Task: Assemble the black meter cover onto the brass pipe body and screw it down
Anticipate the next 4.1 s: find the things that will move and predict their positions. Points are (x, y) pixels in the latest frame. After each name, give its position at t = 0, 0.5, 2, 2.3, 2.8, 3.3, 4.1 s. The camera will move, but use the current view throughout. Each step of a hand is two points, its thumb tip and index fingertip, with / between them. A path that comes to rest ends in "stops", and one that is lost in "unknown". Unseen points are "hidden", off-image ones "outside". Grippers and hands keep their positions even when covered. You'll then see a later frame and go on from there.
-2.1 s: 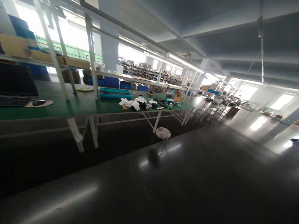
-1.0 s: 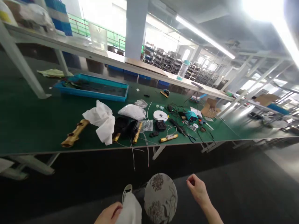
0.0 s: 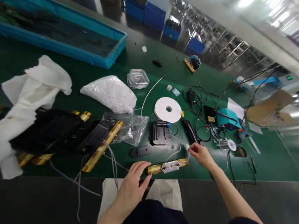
black plastic meter cover: (141, 151) (141, 151) (141, 151) (141, 151) (142, 151) (159, 159) (169, 161)
brass pipe body with silver plate: (168, 167) (171, 166) (177, 187) stops
grey sensor cables with green tag: (183, 148) (181, 143) (190, 162) (191, 162) (176, 168) stops
left hand: (147, 175)/(150, 166) (168, 178)/(165, 167) (171, 168)/(170, 169) (158, 164)/(157, 159) (143, 160)/(141, 153) (160, 169)/(157, 167) (169, 168)/(171, 161)
right hand: (189, 151)/(189, 153) (187, 154)/(184, 151) (194, 165)/(191, 161) (196, 169)/(193, 166) (179, 168)/(176, 162) (176, 168)/(173, 161) (173, 169)/(173, 166)

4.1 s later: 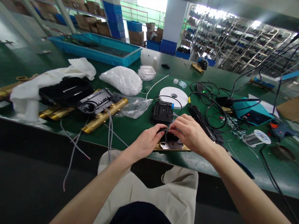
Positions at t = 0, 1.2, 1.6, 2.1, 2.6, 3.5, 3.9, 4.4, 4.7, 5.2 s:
black plastic meter cover: (168, 133) (169, 133) (169, 134) (172, 135) (170, 136) (176, 139) (175, 139) (174, 140) (177, 137) (176, 138)
grey sensor cables with green tag: (171, 128) (184, 120) (186, 121) (186, 121) (181, 120) (192, 126) (192, 125) (183, 124) stops
left hand: (165, 132)/(169, 129) (166, 137)/(172, 130) (166, 137)/(172, 131) (168, 137)/(173, 132) (172, 136)/(174, 134) (171, 139)/(181, 135) (172, 137)/(181, 134) (182, 138)/(179, 135) (179, 135)/(179, 137) (179, 137)/(180, 136)
right hand: (169, 132)/(171, 131) (171, 133)/(175, 138) (170, 134)/(173, 139) (179, 135)/(178, 136) (177, 132)/(178, 136) (182, 157)/(186, 147) (193, 142)/(190, 132) (182, 136)/(179, 134) (183, 140)/(182, 137) (185, 145)/(183, 146)

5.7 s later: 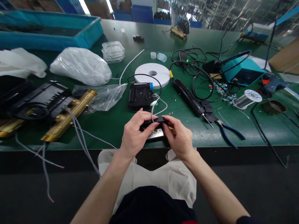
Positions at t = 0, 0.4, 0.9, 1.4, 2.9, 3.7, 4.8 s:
black plastic meter cover: (157, 121) (157, 123) (151, 125) (154, 125) (142, 123) (152, 120) (156, 117)
brass pipe body with silver plate: (155, 134) (155, 134) (155, 134) (155, 134) (155, 127) (161, 125) (157, 123)
grey sensor cables with green tag: (157, 104) (158, 105) (156, 105) (153, 107) (155, 112) (164, 114) (164, 114)
left hand: (157, 123)/(156, 119) (156, 124)/(157, 121) (154, 123)/(155, 121) (151, 125)/(152, 125) (145, 127)/(135, 110) (150, 125)/(152, 115) (154, 128)/(157, 112)
right hand: (165, 126)/(162, 117) (166, 125)/(162, 119) (163, 126)/(158, 118) (161, 130)/(158, 123) (151, 127)/(140, 119) (165, 129)/(156, 115) (164, 127)/(161, 113)

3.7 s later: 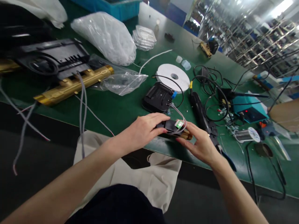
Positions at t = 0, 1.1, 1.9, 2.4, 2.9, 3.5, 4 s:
brass pipe body with silver plate: (172, 133) (167, 129) (165, 133) (165, 129) (161, 128) stops
right hand: (178, 139)/(175, 122) (173, 135)/(176, 120) (174, 137)/(176, 124) (177, 132)/(176, 123) (185, 136)/(181, 125) (174, 130)/(173, 120) (173, 132)/(172, 120)

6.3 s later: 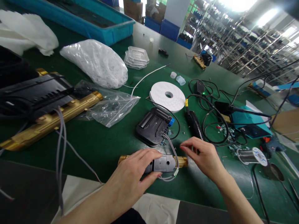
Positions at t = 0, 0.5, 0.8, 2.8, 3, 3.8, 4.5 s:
right hand: (181, 149)/(180, 151) (175, 159)/(172, 157) (191, 143)/(187, 141) unknown

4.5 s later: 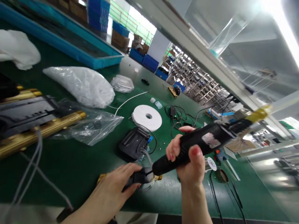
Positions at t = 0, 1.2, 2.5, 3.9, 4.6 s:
black plastic meter cover: (141, 176) (139, 176) (141, 178) (136, 179) (131, 178)
black electric screwdriver: (196, 144) (202, 148) (189, 177) (176, 174) (141, 167)
left hand: (136, 182)/(142, 171) (138, 181)/(143, 170) (137, 183)/(141, 178) (137, 191)/(134, 170) (134, 188)/(132, 172)
right hand: (197, 146)/(185, 133) (192, 146)/(198, 140) (217, 170)/(219, 152) (196, 164)/(203, 150) (152, 158)/(163, 148)

